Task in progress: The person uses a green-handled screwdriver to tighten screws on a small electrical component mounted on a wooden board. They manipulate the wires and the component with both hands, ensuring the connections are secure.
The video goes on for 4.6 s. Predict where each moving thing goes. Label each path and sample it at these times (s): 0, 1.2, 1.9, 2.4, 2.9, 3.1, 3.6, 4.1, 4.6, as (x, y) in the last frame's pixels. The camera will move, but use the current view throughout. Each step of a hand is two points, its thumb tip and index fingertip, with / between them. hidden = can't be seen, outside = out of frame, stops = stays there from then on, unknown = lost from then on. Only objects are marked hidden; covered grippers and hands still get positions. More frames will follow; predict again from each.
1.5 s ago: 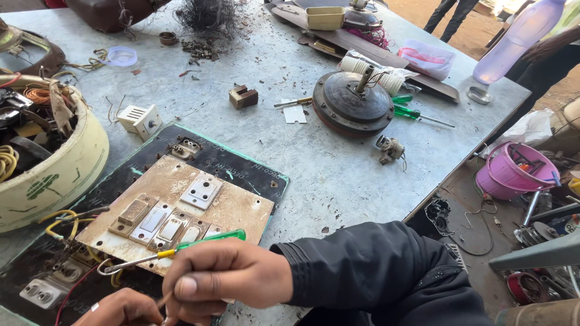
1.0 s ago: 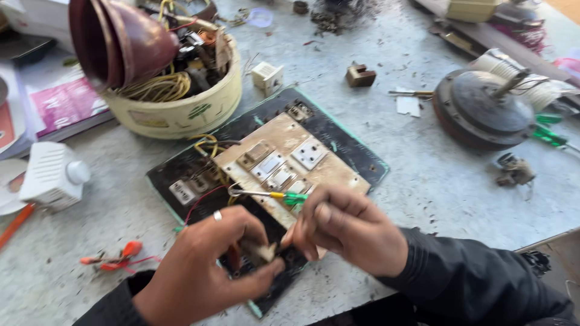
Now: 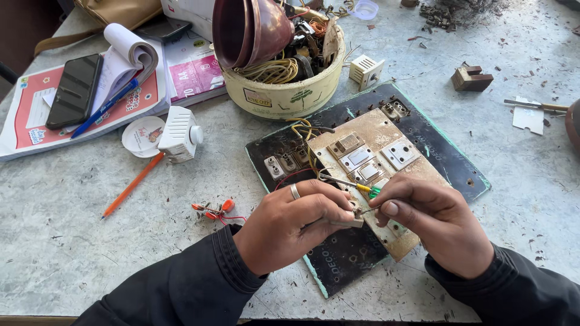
small beige electrical socket: (349, 219) (334, 209) (311, 209) (327, 211) (322, 210) (322, 214) (329, 246) (339, 263) (350, 212)
short thin brownish wire: (372, 210) hidden (395, 228) (367, 211) (344, 225) (362, 201) (376, 230) (373, 254) (419, 240)
left hand: (346, 230)/(347, 220) (328, 219)/(334, 200) (319, 225)/(321, 196) (331, 225)/(339, 198) (323, 211)/(331, 202) (330, 219)/(337, 206) (337, 240)/(351, 230) (349, 264)/(364, 262) (350, 224)/(353, 203)
right hand: (387, 205)/(374, 205) (375, 233)/(370, 225) (361, 224)/(359, 214) (377, 221)/(379, 213) (370, 248)/(367, 195) (367, 210)/(357, 189) (395, 195)/(377, 210) (417, 225)/(400, 241) (469, 215)/(426, 245)

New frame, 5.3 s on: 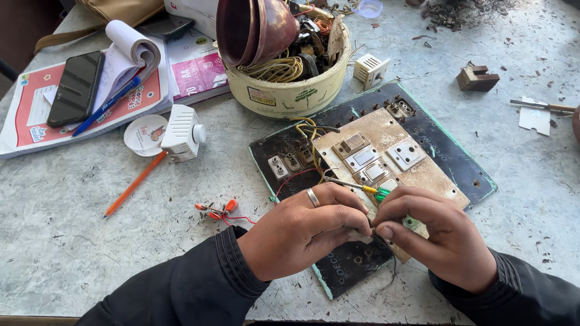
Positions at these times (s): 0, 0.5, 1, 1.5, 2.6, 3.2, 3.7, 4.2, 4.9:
green-handled screwdriver with yellow collar: (377, 192) (385, 192) (386, 197) (376, 209) (379, 210) (382, 215) (381, 218) (379, 209) (374, 209)
small beige electrical socket: (360, 235) (352, 215) (313, 176) (312, 179) (315, 177) (316, 179) (314, 179) stops
short thin brownish wire: (393, 258) (401, 254) (332, 170) (284, 141) (310, 146) (314, 149) (304, 149) (311, 150) (326, 149)
left hand: (355, 244)/(367, 230) (348, 227)/(352, 211) (330, 195)/(321, 157) (304, 171)/(336, 160) (314, 178)/(332, 153) (319, 184)/(331, 163) (317, 183)/(326, 170) (312, 180)/(332, 152) (315, 189)/(325, 152)
right hand: (383, 229)/(379, 223) (387, 202)/(382, 180) (399, 201)/(383, 184) (390, 215)/(369, 195) (395, 214)/(371, 194) (388, 226)/(371, 198) (383, 233)/(365, 194) (383, 220)/(370, 195) (384, 214)/(367, 197)

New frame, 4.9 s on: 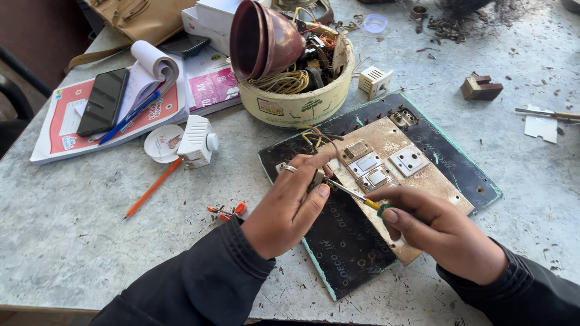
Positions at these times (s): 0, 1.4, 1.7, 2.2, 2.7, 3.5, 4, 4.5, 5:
green-handled screwdriver with yellow collar: (379, 207) (415, 232) (401, 242) (407, 230) (459, 224) (462, 230) (488, 226) (435, 227) (358, 228)
small beige electrical socket: (318, 180) (345, 238) (332, 252) (344, 279) (356, 259) (348, 247) stops
short thin brownish wire: (333, 149) (328, 269) (321, 272) outside outside (381, 262) (374, 253) (382, 250) (395, 259)
left hand: (322, 187)/(333, 152) (340, 272)/(355, 214) (304, 210)/(318, 199) (333, 303)/(354, 251) (336, 257)/(351, 236) (338, 256)/(350, 223) (336, 254)/(342, 232) (340, 259)/(351, 233) (341, 254)/(354, 236)
right hand: (391, 215)/(375, 198) (463, 224)/(461, 212) (443, 242)/(450, 204) (452, 231)/(452, 200) (513, 221)/(502, 222) (512, 229)/(498, 224) (515, 218)/(515, 218) unknown

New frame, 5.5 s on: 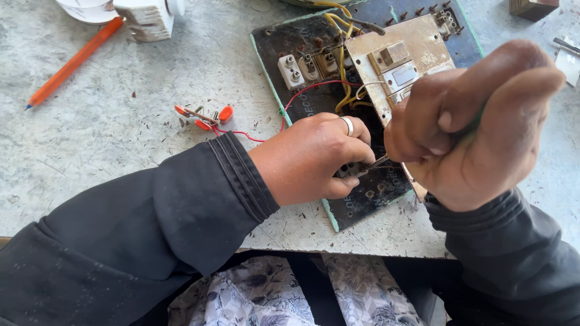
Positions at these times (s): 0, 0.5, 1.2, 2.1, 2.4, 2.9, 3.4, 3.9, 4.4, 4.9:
green-handled screwdriver with yellow collar: (390, 157) (404, 157) (391, 142) (403, 159) (390, 161) (375, 163) (369, 159) (372, 161) (372, 161) (366, 164)
short thin brownish wire: (410, 184) (398, 182) (386, 177) (388, 174) (386, 174) (385, 173) (391, 173) hidden hidden hidden
left hand: (349, 182)/(371, 163) (349, 185)/(368, 167) (348, 188)/(362, 168) (353, 188)/(357, 172) (352, 186)/(360, 169) (351, 187)/(360, 169) (351, 187)/(362, 166) (351, 185)/(362, 165) (350, 185)/(361, 166) (348, 183)/(356, 170)
right hand: (549, 106)/(454, 114) (530, 129)/(479, 121) (515, 57)/(465, 79) (559, 157)/(504, 128) (537, 157)/(492, 129) (500, 155)/(466, 137) (500, 126)/(447, 116) (521, 136)/(455, 119) (503, 132)/(452, 139) (468, 150)/(443, 162)

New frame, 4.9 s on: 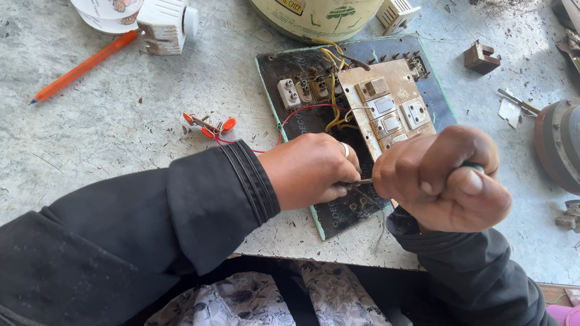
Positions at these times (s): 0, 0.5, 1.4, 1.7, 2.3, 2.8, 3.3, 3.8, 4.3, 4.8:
green-handled screwdriver with yellow collar: (373, 180) (392, 178) (395, 178) (391, 179) (394, 181) (393, 179) (389, 170) (386, 168) (407, 176) (472, 167)
small beige electrical socket: (344, 185) (348, 185) (345, 185) (344, 184) (344, 184) (345, 182) (344, 183) (356, 186) (350, 179) (355, 170)
short thin brownish wire: hidden (380, 200) (380, 203) (380, 203) (380, 204) (380, 201) (377, 193) (379, 189) (381, 186) (391, 189)
left hand: (343, 200)/(350, 187) (346, 203)/(352, 183) (347, 207)/(348, 182) (346, 206)/(347, 185) (348, 204)/(348, 185) (349, 201)/(353, 180) (347, 199)/(354, 176) (345, 203)/(340, 166) (342, 200)/(343, 169) (344, 186)/(368, 152)
right hand: (466, 171)/(440, 181) (515, 182)/(468, 170) (522, 171)/(471, 162) (516, 175)/(468, 165) (516, 175)/(470, 163) (507, 156)/(464, 156) (488, 120)/(455, 139) (461, 150)/(438, 155) (527, 163)/(484, 158) (479, 173)/(478, 159)

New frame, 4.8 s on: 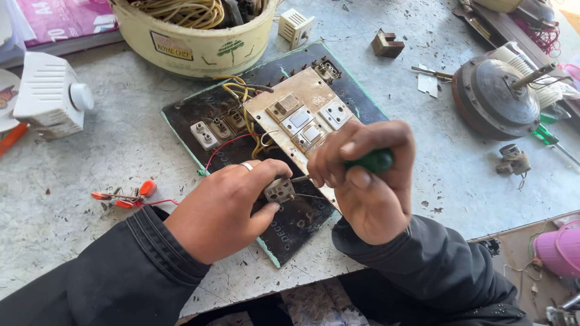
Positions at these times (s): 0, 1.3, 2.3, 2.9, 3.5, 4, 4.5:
green-handled screwdriver with yellow collar: (353, 167) (310, 184) (353, 168) (322, 156) (325, 147) (343, 169) (324, 187)
small beige electrical socket: (279, 191) (273, 197) (254, 157) (267, 169) (273, 171) (265, 190) (273, 202)
short thin brownish wire: (317, 197) (318, 215) (299, 154) (299, 182) (305, 176) (300, 208) (318, 221)
left hand: (273, 209)/(284, 170) (277, 219)/(275, 180) (263, 171)/(267, 146) (266, 163)/(266, 158) (269, 166)/(274, 160) (275, 201)/(276, 172) (286, 223)/(286, 192)
right hand: (359, 171)/(357, 158) (363, 150)/(364, 142) (314, 188)/(331, 148) (295, 164)/(292, 149) (299, 151)/(305, 145) (363, 139)/(356, 138) (431, 140)/(384, 169)

